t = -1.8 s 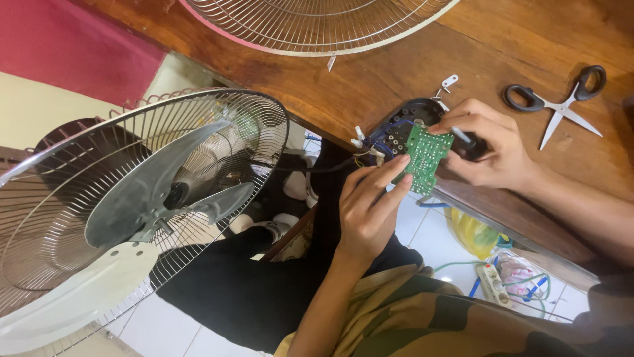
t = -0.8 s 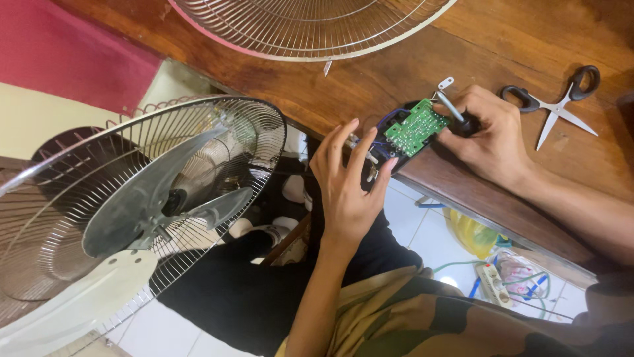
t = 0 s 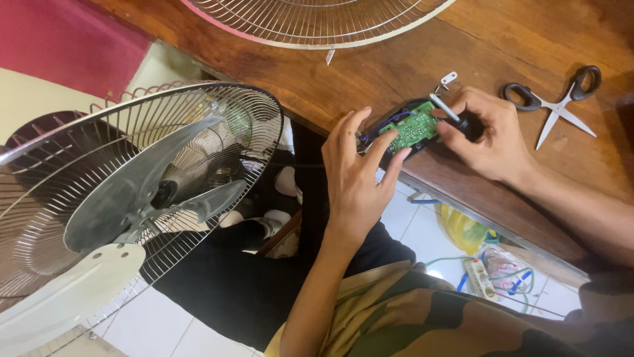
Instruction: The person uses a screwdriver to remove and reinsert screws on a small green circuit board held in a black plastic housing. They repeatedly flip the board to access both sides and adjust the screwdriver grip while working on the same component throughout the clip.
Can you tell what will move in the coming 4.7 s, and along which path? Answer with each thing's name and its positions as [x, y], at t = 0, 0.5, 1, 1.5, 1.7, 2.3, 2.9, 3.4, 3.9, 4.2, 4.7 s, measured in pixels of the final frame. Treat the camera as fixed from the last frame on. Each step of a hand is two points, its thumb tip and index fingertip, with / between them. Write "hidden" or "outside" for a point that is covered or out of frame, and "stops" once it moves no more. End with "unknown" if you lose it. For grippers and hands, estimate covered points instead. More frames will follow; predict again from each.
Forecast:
green circuit board: [410, 128] [408, 124] [406, 122] [406, 119] [413, 117] [409, 129] [407, 128] [410, 137] [408, 141] [410, 143] [414, 143]
black plastic housing: [401, 134] [399, 130] [401, 129] [401, 125] [407, 124] [405, 137] [402, 137] [403, 144] [401, 149] stops
screwdriver with black handle: [458, 119] [454, 117] [456, 113] [465, 103] [472, 96] [473, 100] [475, 106] [474, 109] [467, 115] stops
left hand: [407, 151]/[394, 132] [406, 152]/[396, 133] [418, 159]/[402, 134] [407, 142]/[395, 115] [405, 150]/[394, 114] [402, 160]/[385, 127] [403, 173]/[386, 134] [398, 180]/[382, 133] [393, 181]/[379, 125] [391, 183]/[389, 138] [394, 184]/[400, 144]
right hand: [440, 127]/[445, 123] [430, 125]/[445, 124] [430, 126]/[435, 120] [429, 139]/[425, 92] [435, 128]/[427, 88] [442, 136]/[424, 101] [446, 135]/[427, 112] [443, 150]/[426, 112] [441, 162]/[419, 123] [442, 162]/[426, 123] [448, 160]/[426, 121]

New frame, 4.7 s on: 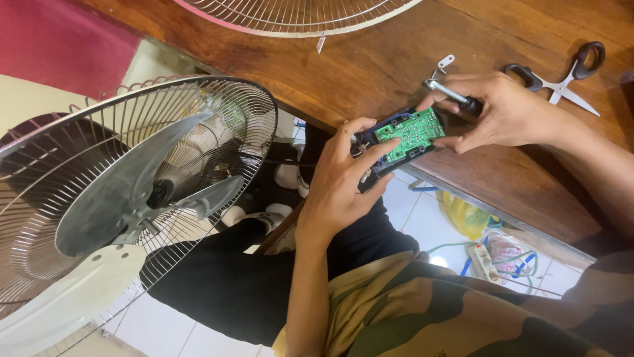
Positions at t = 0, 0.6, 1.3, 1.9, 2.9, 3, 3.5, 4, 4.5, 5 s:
green circuit board: [410, 136] [409, 138] [410, 137] [409, 134] [406, 134] [409, 134] [402, 134] [408, 137] [411, 138] [424, 127]
screwdriver with black handle: [466, 102] [466, 106] [466, 102] [468, 101] [465, 104] [468, 100] [469, 97] [469, 104] [471, 98] [480, 87]
left hand: [391, 179]/[395, 138] [400, 179]/[401, 140] [402, 174]/[404, 137] [403, 172]/[403, 135] [408, 171]/[407, 137] [409, 170]/[410, 137] [407, 169]/[406, 134] [410, 172]/[381, 114] [410, 173]/[378, 116] [413, 175]/[383, 118]
right hand: [447, 152]/[422, 112] [445, 153]/[420, 111] [444, 154]/[419, 116] [442, 144]/[417, 108] [438, 146]/[416, 116] [441, 139]/[415, 114] [441, 137]/[413, 111] [443, 154]/[422, 118] [441, 143]/[429, 122] [450, 112]/[433, 94]

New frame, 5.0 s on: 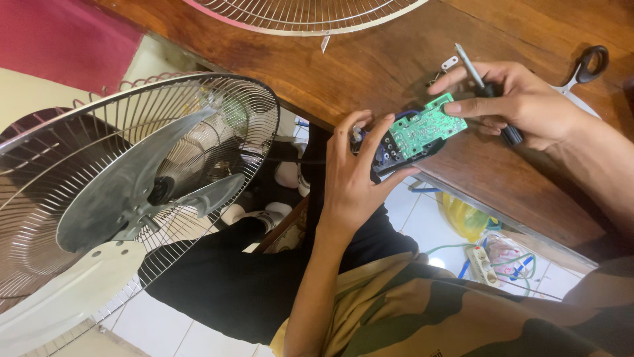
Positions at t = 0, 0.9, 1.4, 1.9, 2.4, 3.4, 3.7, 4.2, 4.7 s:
green circuit board: [427, 127] [421, 129] [410, 143] [417, 143] [416, 137] [427, 118] [440, 118] [432, 152] [448, 151]
black plastic housing: [399, 148] [406, 143] [394, 149] [393, 149] [407, 157] [404, 165] [409, 158] [422, 160] [423, 164]
screwdriver with black handle: [483, 88] [482, 106] [476, 102] [494, 105] [480, 111] [474, 101] [485, 100] [468, 125] [478, 122]
left hand: [415, 175]/[387, 117] [402, 148]/[390, 127] [402, 181]/[374, 128] [410, 170]/[384, 127] [432, 167]/[401, 106] [417, 201]/[370, 128] [397, 187]/[359, 130] [411, 188]/[385, 120] [411, 186]/[389, 129]
right hand: [453, 113]/[437, 94] [460, 116]/[439, 115] [445, 143]/[431, 119] [457, 146]/[446, 115] [439, 123]/[427, 106] [439, 113]/[437, 105] [455, 112]/[444, 104] [442, 151]/[419, 133] [456, 145]/[430, 126]

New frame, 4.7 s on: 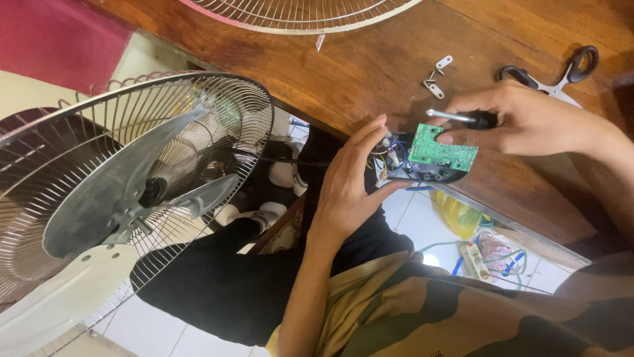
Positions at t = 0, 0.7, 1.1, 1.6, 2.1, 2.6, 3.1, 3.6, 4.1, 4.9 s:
green circuit board: [443, 149] [445, 139] [438, 112] [438, 99] [427, 103] [429, 105] [411, 122] [410, 129] stops
black plastic housing: [418, 163] [416, 156] [398, 132] [403, 127] [400, 124] [408, 138] [406, 129] [405, 134] stops
screwdriver with black handle: [473, 120] [479, 110] [486, 96] [493, 89] [488, 88] [488, 87] [473, 110] [466, 107] [469, 107] [475, 100]
left hand: [407, 185]/[384, 128] [410, 180]/[383, 121] [419, 157]/[364, 108] [415, 155]/[380, 115] [409, 143]/[391, 130] [385, 134]/[376, 125] [399, 137]/[378, 120] [430, 156]/[388, 116] [428, 158]/[400, 129] [430, 160]/[411, 131]
right hand: [451, 143]/[425, 123] [451, 138]/[429, 118] [451, 104]/[447, 93] [459, 97]/[464, 82] [449, 101]/[461, 84] [452, 105]/[465, 87] [438, 126]/[444, 113] [441, 133]/[423, 98] [433, 143]/[423, 96] [443, 132]/[423, 100]

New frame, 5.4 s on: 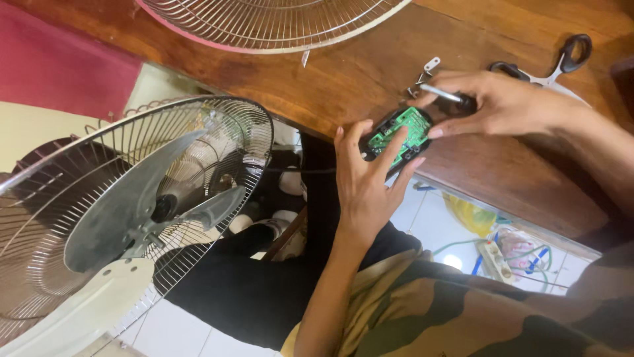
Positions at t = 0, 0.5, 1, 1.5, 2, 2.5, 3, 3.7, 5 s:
green circuit board: [400, 136] [400, 134] [398, 144] [392, 139] [393, 134] [388, 128] [384, 142] [379, 141] [392, 146]
black plastic housing: [392, 142] [393, 140] [391, 150] [384, 147] [387, 142] [380, 130] [377, 141] [374, 141] [386, 145]
screwdriver with black handle: [461, 100] [462, 96] [456, 108] [456, 111] [451, 109] [451, 112] [450, 123] [443, 115] [436, 129]
left hand: [421, 160]/[404, 128] [419, 162]/[410, 129] [416, 173]/[379, 113] [389, 173]/[337, 126] [404, 167]/[358, 105] [405, 166]/[373, 113] [407, 167]/[372, 109] [396, 163]/[367, 115] [409, 172]/[344, 120]
right hand: [435, 142]/[411, 113] [435, 135]/[410, 108] [436, 158]/[405, 115] [429, 149]/[405, 112] [422, 147]/[400, 107] [420, 154]/[416, 116] [421, 154]/[415, 138] [409, 149]/[406, 130] [415, 175]/[415, 123]

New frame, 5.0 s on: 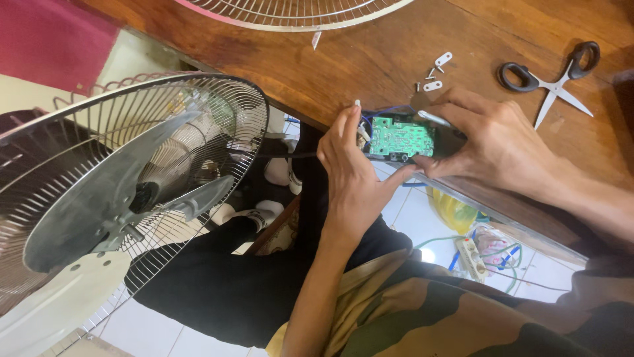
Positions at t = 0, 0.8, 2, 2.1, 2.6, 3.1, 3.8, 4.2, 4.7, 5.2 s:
green circuit board: [401, 139] [404, 136] [409, 141] [411, 142] [409, 137] [402, 136] [396, 134] stops
screwdriver with black handle: [449, 124] [454, 124] [447, 120] [449, 122] [468, 119] [464, 114] [463, 110] [458, 109] [452, 110] [451, 120]
left hand: [416, 168]/[353, 108] [421, 173]/[399, 121] [425, 174]/[395, 121] [426, 175]/[398, 123] [421, 170]/[401, 124] [420, 170]/[392, 113] [418, 167]/[386, 109] [420, 167]/[382, 111] [419, 168]/[369, 105] [423, 166]/[359, 104]
right hand: [422, 171]/[426, 116] [427, 172]/[427, 114] [431, 169]/[452, 122] [426, 177]/[451, 127] [439, 170]/[421, 116] [433, 163]/[419, 131] [425, 154]/[420, 126] [417, 151]/[418, 127] [419, 159]/[415, 119] [414, 159]/[415, 121]

